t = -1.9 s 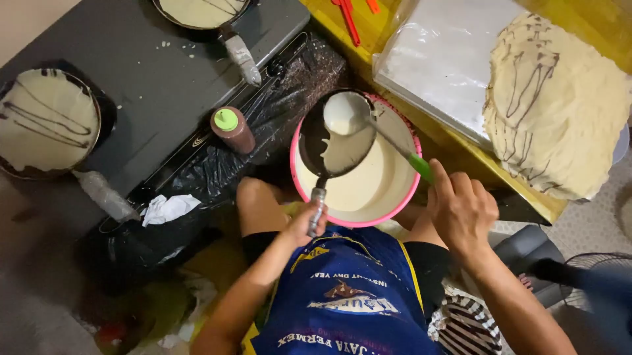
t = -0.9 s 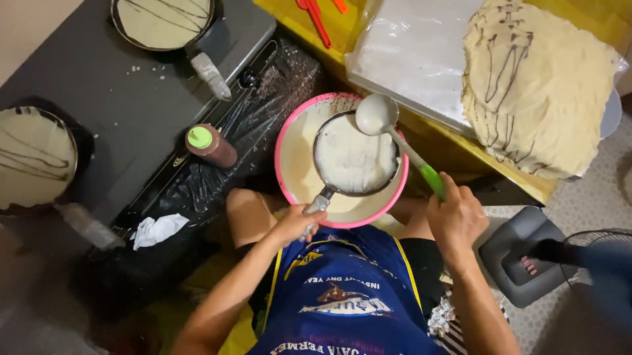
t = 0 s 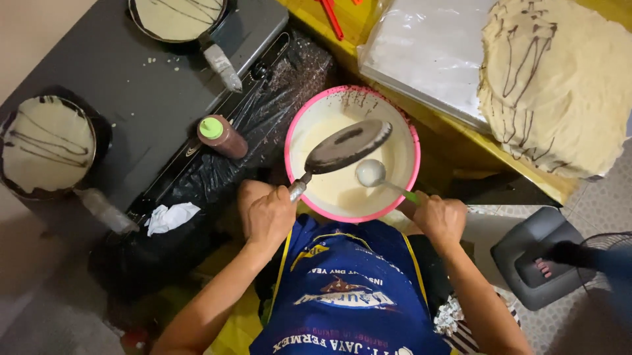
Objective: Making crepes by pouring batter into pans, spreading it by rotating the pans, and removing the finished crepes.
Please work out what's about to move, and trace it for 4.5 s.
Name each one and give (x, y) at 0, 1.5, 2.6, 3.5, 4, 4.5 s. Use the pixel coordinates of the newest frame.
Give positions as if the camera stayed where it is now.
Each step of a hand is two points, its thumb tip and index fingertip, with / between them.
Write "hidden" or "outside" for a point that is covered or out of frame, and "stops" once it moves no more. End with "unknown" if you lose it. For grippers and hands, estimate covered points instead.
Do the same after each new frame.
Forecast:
small black frying pan with wrapped handle: (348, 147) outside (174, 19) stops
small black frying pan with wrapped handle: (179, 15) outside (545, 52) (100, 179) (318, 158) (381, 172)
chocolate squeeze bottle with green cap: (222, 137) (222, 137) (222, 137) (213, 136) (390, 169) (436, 204)
left hand: (298, 195)/(283, 197) (231, 51)/(242, 68) (318, 170)/(332, 179) (189, 261)/(195, 277) (303, 227)/(296, 232) (351, 229)/(342, 234)
right hand: (424, 206)/(421, 202) (355, 38)/(332, 33) (561, 144)/(580, 114) (207, 167)/(219, 117) (367, 183)/(391, 146) (424, 208)/(441, 196)

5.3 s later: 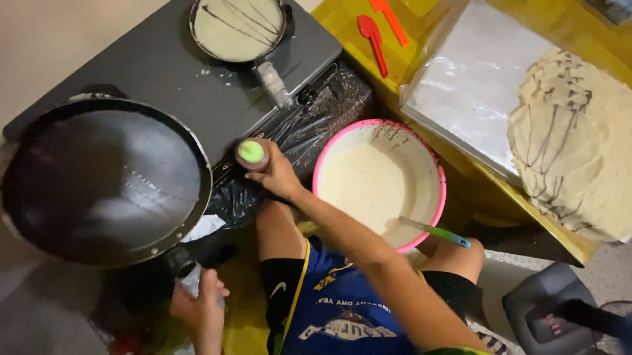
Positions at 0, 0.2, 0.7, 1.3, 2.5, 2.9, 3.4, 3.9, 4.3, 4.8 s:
small black frying pan with wrapped handle: (106, 182) (167, 179) (369, 194) (375, 180) (401, 169) (407, 197) (427, 195) (405, 183) (405, 183) (384, 177)
ladle with green handle: (429, 229) (429, 229) (420, 219) (429, 208) (415, 193) (428, 191) (443, 185) (459, 214) (461, 215) (454, 217)
left hand: (211, 273)/(213, 277) (242, 277)/(239, 277) (337, 244)/(319, 251) (341, 215)/(329, 224) (368, 219)/(363, 234) (370, 229)/(354, 235) (372, 241)/(361, 249) (356, 232)/(349, 241) (358, 233)/(349, 243) (345, 231)/(328, 228)
right hand: (247, 177)/(256, 140) (282, 189)/(295, 150) (446, 234)/(447, 235) (481, 251)/(479, 229) (474, 239)/(462, 218) (464, 242)/(468, 219) (482, 245)/(486, 222) (523, 281)/(516, 256) (524, 276)/(513, 256) (489, 257)/(487, 240)

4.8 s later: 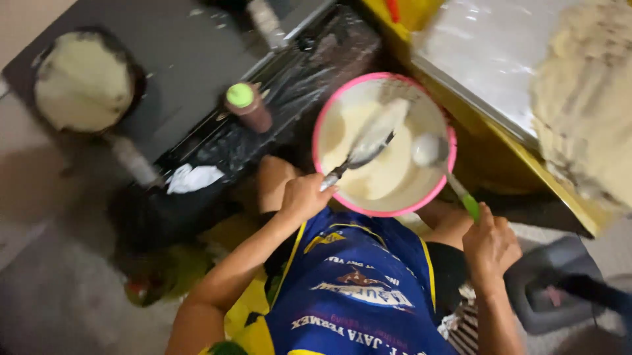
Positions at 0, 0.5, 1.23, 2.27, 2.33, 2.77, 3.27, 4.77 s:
small black frying pan with wrapped handle: (378, 134) (383, 143) (373, 150) (83, 79) (88, 75) (89, 86) stops
small black frying pan with wrapped handle: (85, 82) (85, 82) (85, 82) (352, 66) (390, 84) outside outside (374, 164)
ladle with green handle: (451, 179) (418, 189) (439, 194) stops
chocolate squeeze bottle with green cap: (248, 106) (248, 106) (248, 106) (248, 106) (248, 106) (248, 106) (248, 106) (421, 182)
left hand: (336, 189)/(320, 186) (325, 190)/(315, 188) (317, 175)/(321, 188) (131, 140)/(145, 151) (122, 144)/(138, 149) (182, 153)/(151, 152) (244, 156)/(223, 146) (343, 220)/(332, 230)
right hand: (483, 221)/(483, 204) (448, 208)/(449, 201) (240, 184)/(245, 183) (397, 174)/(374, 156) (422, 188)/(400, 167) (591, 189)/(617, 176) (612, 162)/outside (397, 196)/(414, 166)

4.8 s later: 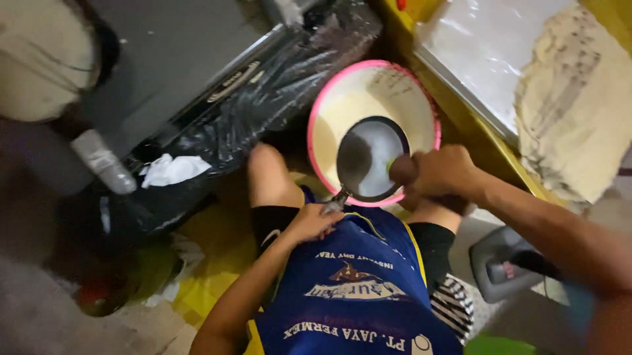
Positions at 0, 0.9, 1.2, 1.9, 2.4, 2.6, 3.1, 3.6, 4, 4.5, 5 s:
small black frying pan with wrapped handle: (372, 159) (320, 113) (91, 113) (355, 146) (360, 128) (369, 127) (359, 110) (401, 100) (412, 144) (403, 126) (378, 126)
ladle with green handle: (432, 188) (432, 188) (432, 188) (402, 174) (440, 170) (424, 161) (436, 122) (432, 145) (439, 145) (449, 167) (444, 167)
chocolate squeeze bottle with green cap: (427, 179) (410, 157) (264, 93) (247, 89) stops
left hand: (343, 216)/(331, 226) (305, 198)/(302, 200) (214, 218)/(211, 220) (322, 203)/(303, 215) (323, 170)/(306, 177) (332, 166)/(323, 178) (324, 165)/(326, 182) (368, 171)/(362, 184) (369, 182)/(353, 189) (358, 182)/(348, 191) (335, 175)/(318, 176)
right hand: (402, 193)/(415, 162) (389, 156)/(394, 123) (258, 119)/(271, 75) (424, 186)/(425, 185) (478, 200)/(480, 187) (459, 205)/(464, 184) (463, 184)/(475, 158) (467, 206)/(476, 184) (458, 196)/(466, 180) (478, 221)/(486, 203) (459, 212)/(463, 199)

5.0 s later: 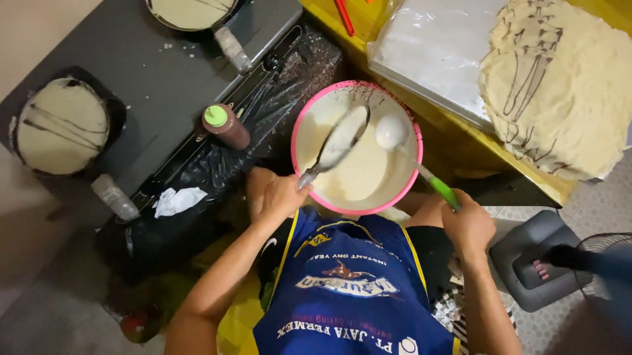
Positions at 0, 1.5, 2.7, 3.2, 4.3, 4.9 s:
small black frying pan with wrapped handle: (194, 11) outside (551, 85) (341, 46) (357, 162) (356, 151)
small black frying pan with wrapped handle: (344, 137) (293, 31) (192, 4) stops
ladle with green handle: (419, 166) hidden (409, 189) stops
chocolate squeeze bottle with green cap: (226, 126) (226, 126) (226, 126) (226, 126) (409, 182) (421, 180)
left hand: (313, 187)/(299, 191) (288, 108)/(292, 123) (335, 175)/(345, 189) (381, 176)/(365, 148) (330, 216)/(323, 230) (333, 207)/(327, 222)
right hand: (446, 208)/(450, 194) (233, 11)/(229, 19) (538, 168)/(561, 150) (386, 152)/(361, 161) (383, 191)/(399, 162) (390, 184)/(419, 162)

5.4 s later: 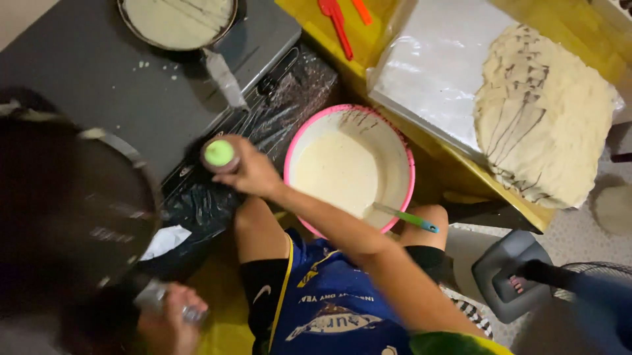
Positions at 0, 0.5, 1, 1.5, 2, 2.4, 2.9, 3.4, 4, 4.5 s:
small black frying pan with wrapped handle: (64, 207) (300, 167) (338, 173) (344, 167) (336, 158) (361, 147) (381, 191) (393, 184) (369, 173) (343, 170)
ladle with green handle: (403, 216) (393, 211) (421, 201) (394, 196) (395, 170) (398, 199) (411, 193) (434, 183) (398, 213) (390, 223)
left hand: (183, 289)/(186, 290) (293, 260)/(284, 276) (307, 228)/(286, 234) (318, 209)/(309, 224) (309, 214)/(314, 232) (347, 218)/(347, 230) (355, 233)/(339, 240) (353, 239)/(343, 249) (314, 228)/(294, 227) (304, 220)/(298, 228)
right hand: (218, 181)/(225, 140) (408, 217)/(409, 215) (458, 221)/(451, 216) (441, 233)/(436, 209) (444, 212)/(441, 191) (458, 242)/(447, 223) (442, 232)/(445, 214) (463, 236)/(465, 214) (424, 230)/(427, 225) (405, 229)/(408, 223)

